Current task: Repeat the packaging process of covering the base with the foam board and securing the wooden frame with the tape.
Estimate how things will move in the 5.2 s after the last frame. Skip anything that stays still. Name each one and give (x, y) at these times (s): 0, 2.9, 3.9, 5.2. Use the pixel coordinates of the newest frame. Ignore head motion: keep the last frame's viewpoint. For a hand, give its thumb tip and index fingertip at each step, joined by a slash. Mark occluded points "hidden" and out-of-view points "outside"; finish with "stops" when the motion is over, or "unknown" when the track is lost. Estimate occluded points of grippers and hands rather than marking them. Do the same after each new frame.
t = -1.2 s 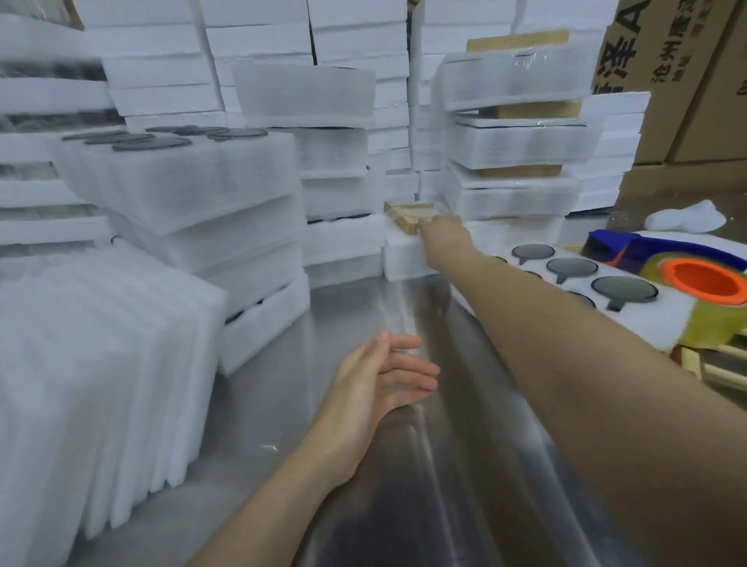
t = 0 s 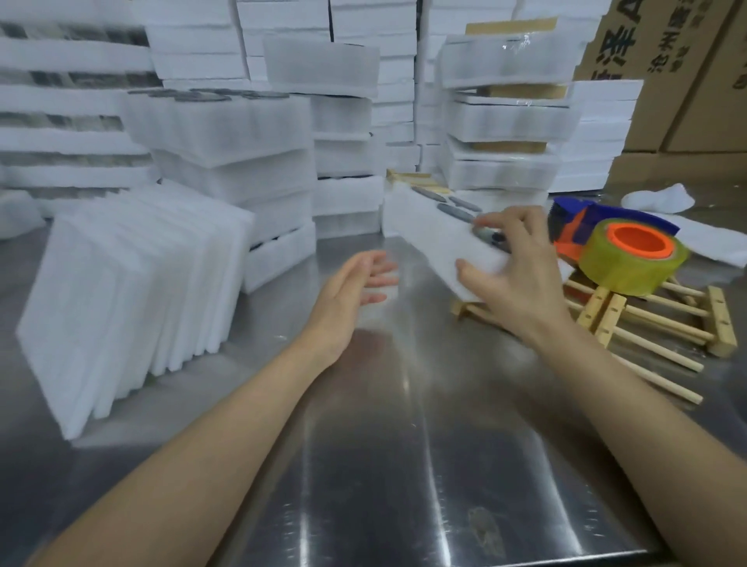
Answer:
white foam base with six glass cups: (461, 240) (373, 284) (411, 325) (393, 334)
white foam cover board: hidden (240, 82) (397, 260) (390, 269)
left hand: (368, 253)/(389, 254) (314, 255)/(335, 253) (358, 275)/(360, 251) (346, 272)/(354, 259)
right hand: (456, 265)/(467, 225) (389, 116)/(377, 122) (437, 259)/(434, 246) (448, 258)/(434, 256)

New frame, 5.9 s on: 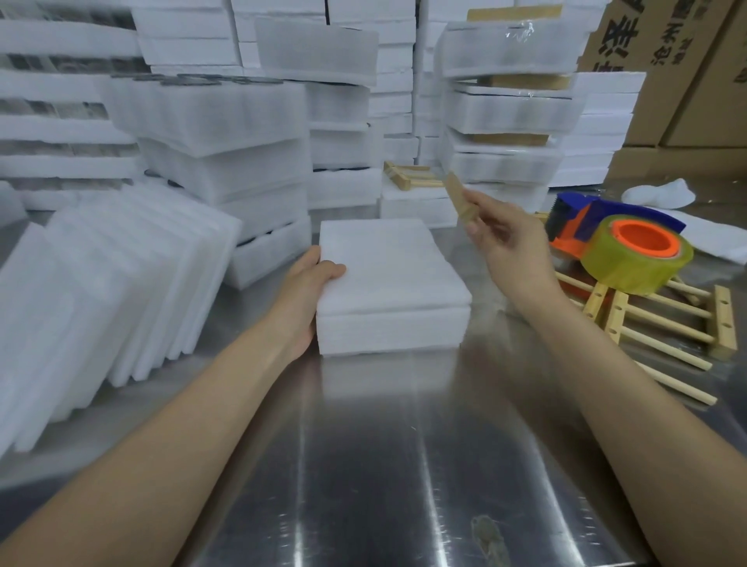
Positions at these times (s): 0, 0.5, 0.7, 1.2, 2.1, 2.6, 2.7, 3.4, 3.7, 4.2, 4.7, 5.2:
white foam base with six glass cups: (392, 332) (382, 334) (384, 335) (406, 336) (416, 338) (416, 338) (416, 338) (417, 339) (417, 339) (426, 337) stops
white foam cover board: (390, 265) (370, 292) (372, 293) (406, 274) (417, 271) (417, 271) (417, 271) (418, 270) (418, 270) (416, 278) stops
wooden frame with three pegs: (462, 199) (378, 249) (379, 249) (402, 252) stops
blue and orange tape dispenser: (622, 242) (622, 242) (622, 242) (622, 242) (614, 236) (645, 185) (637, 154) (507, 165) (490, 172) (506, 148) (474, 189) (480, 190)
left hand: (345, 269)/(351, 255) (345, 269)/(351, 254) (344, 268)/(349, 256) (357, 266)/(364, 245) (343, 245)/(345, 244) (370, 248)/(367, 213) (376, 250)/(372, 216) (372, 280)/(367, 248) (370, 275)/(357, 236) (351, 225)/(355, 192) (369, 188)/(391, 218) (355, 180)/(380, 204)
right hand: (473, 222)/(470, 185) (392, 273)/(365, 254) (393, 271)/(364, 257) (437, 259)/(418, 239) (653, 239)/(660, 247) (658, 209)/(671, 223) (631, 185)/(620, 190) (512, 206)/(494, 194) (502, 209)/(488, 197) (532, 167)/(509, 164) (499, 197)/(498, 157) (495, 225)/(499, 161)

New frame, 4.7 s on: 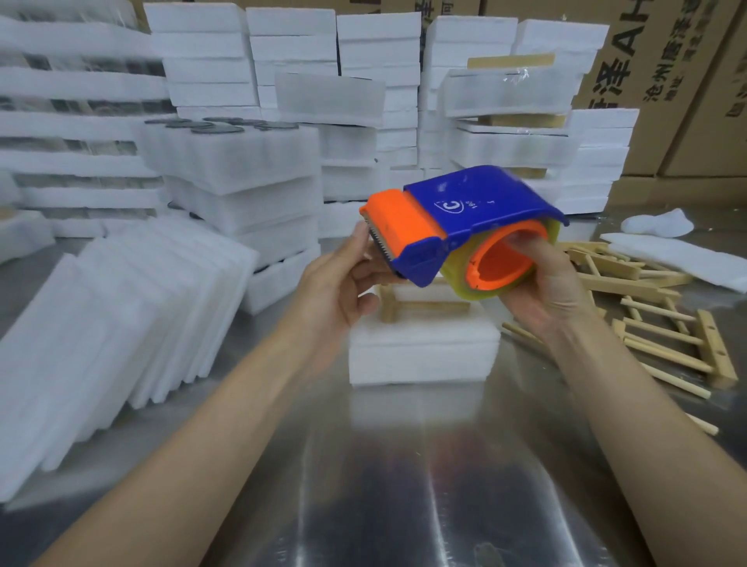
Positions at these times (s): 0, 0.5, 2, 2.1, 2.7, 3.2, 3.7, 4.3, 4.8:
blue and orange tape dispenser: (473, 228) (479, 227) (522, 257) (520, 259) (522, 263) (521, 269) (522, 273) (579, 270) (599, 269)
left hand: (376, 228)/(397, 254) (364, 220)/(386, 244) (317, 253)/(315, 271) (318, 262)/(315, 282) (352, 300)/(332, 270) (442, 296)/(394, 236) (436, 246)/(421, 232) (437, 268)/(419, 244) (475, 267)/(460, 263)
right hand: (497, 234)/(495, 197) (494, 259)/(497, 198) (542, 253)/(559, 227) (540, 255)/(556, 230) (539, 255)/(559, 236) (537, 268)/(549, 248) (533, 275)/(543, 249) (599, 283)/(613, 221) (610, 272)/(623, 232)

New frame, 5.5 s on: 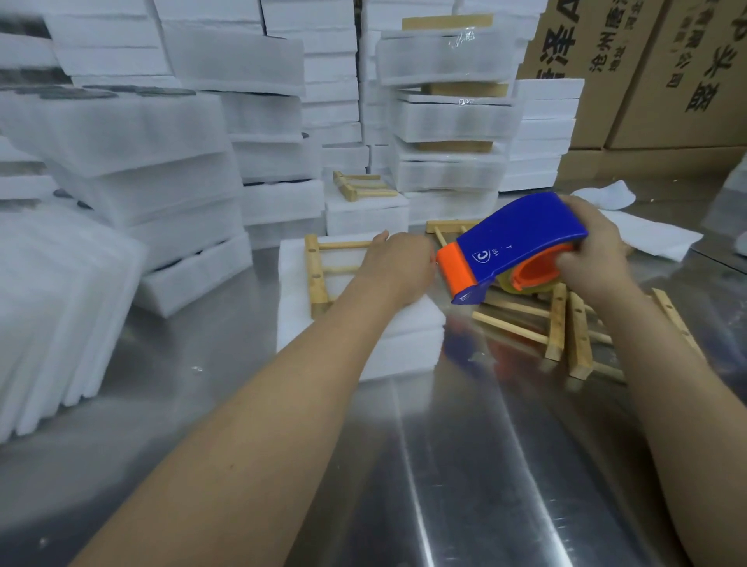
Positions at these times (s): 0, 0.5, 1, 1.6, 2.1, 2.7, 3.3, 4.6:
white foam base with six glass cups: (399, 354) (399, 354) (399, 354) (399, 354) (399, 354) (399, 354) (399, 354) (366, 375)
white foam cover board: (406, 316) (406, 316) (406, 316) (406, 316) (406, 316) (406, 316) (406, 316) (350, 285)
blue and orange tape dispenser: (517, 247) (514, 225) (520, 223) (579, 220) (555, 249) stops
left hand: (427, 251)/(427, 261) (423, 248)/(428, 256) (437, 242)/(435, 233) (436, 257)/(440, 249) (420, 254)/(438, 247) (424, 258)/(438, 249) (431, 257)/(414, 203) (247, 252)/(292, 257)
right hand: (545, 249)/(545, 199) (527, 227)/(548, 179) (526, 217)/(563, 178) (608, 229)/(646, 199) (584, 227)/(616, 212) (451, 280)/(452, 248) (436, 304)/(418, 284) (405, 248)/(357, 259)

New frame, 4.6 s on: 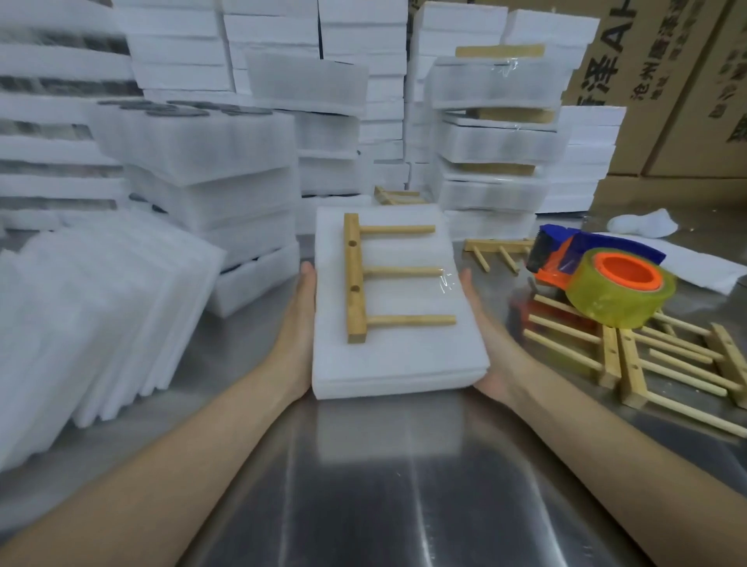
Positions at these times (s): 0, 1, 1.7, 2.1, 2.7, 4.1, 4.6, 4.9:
white foam base with six glass cups: (397, 387) (398, 265) (403, 189) (404, 190) (402, 213) (375, 191) (372, 186) (405, 202)
white foam cover board: (397, 298) (420, 241) (422, 172) (422, 174) (404, 189) (379, 173) (375, 168) (404, 177)
wooden frame with three pegs: (379, 275) (428, 212) (440, 162) (436, 163) (411, 172) (395, 160) (393, 157) (403, 161)
left hand: (312, 263)/(349, 269) (360, 280)/(389, 276) (376, 292)/(405, 322) (377, 293)/(408, 328) (382, 292)/(408, 332) (385, 298)/(411, 335) (393, 298)/(412, 335) (385, 297)/(403, 335)
right hand: (461, 267)/(412, 275) (428, 314)/(463, 252) (417, 244)/(459, 195) (428, 246)/(455, 195) (443, 241)/(433, 194) (419, 200)/(413, 170) (411, 207)/(413, 157) (413, 222)/(413, 169)

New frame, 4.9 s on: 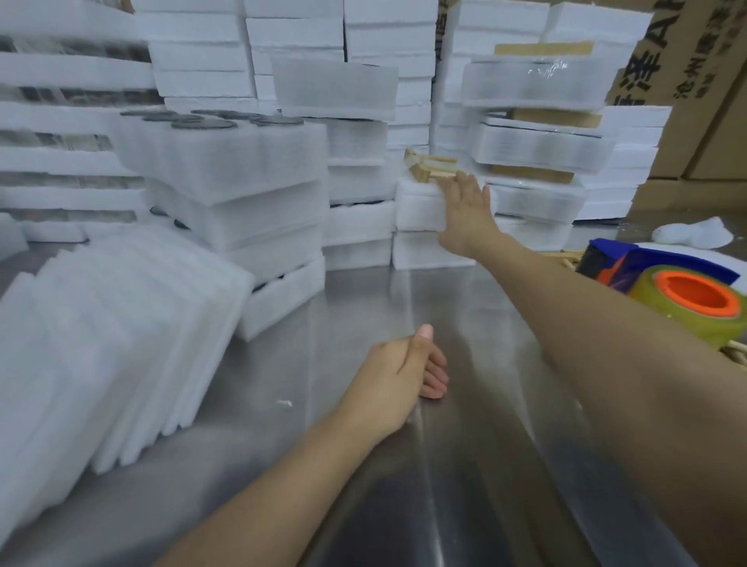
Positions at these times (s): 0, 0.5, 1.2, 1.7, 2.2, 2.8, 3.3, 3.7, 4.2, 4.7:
white foam base with six glass cups: (336, 90) (321, 89) (435, 274) (416, 346) (423, 352) (433, 347) stops
left hand: (425, 323)/(445, 367) (424, 323)/(442, 366) (308, 295)/(324, 289) (371, 343)/(362, 304) (365, 360)/(357, 287) (341, 308)/(341, 327) (329, 326)/(332, 339) (308, 336)/(315, 335) (308, 320)/(319, 328) (320, 328)/(325, 331)
right hand: (445, 235)/(446, 178) (360, 132)/(330, 52) (471, 335)/(480, 273) (530, 324)/(513, 300) (525, 338)/(500, 319) (492, 275)/(454, 252) (246, 268)/(236, 256) (239, 284)/(237, 287) (245, 279)/(238, 276) (237, 263)/(241, 274)

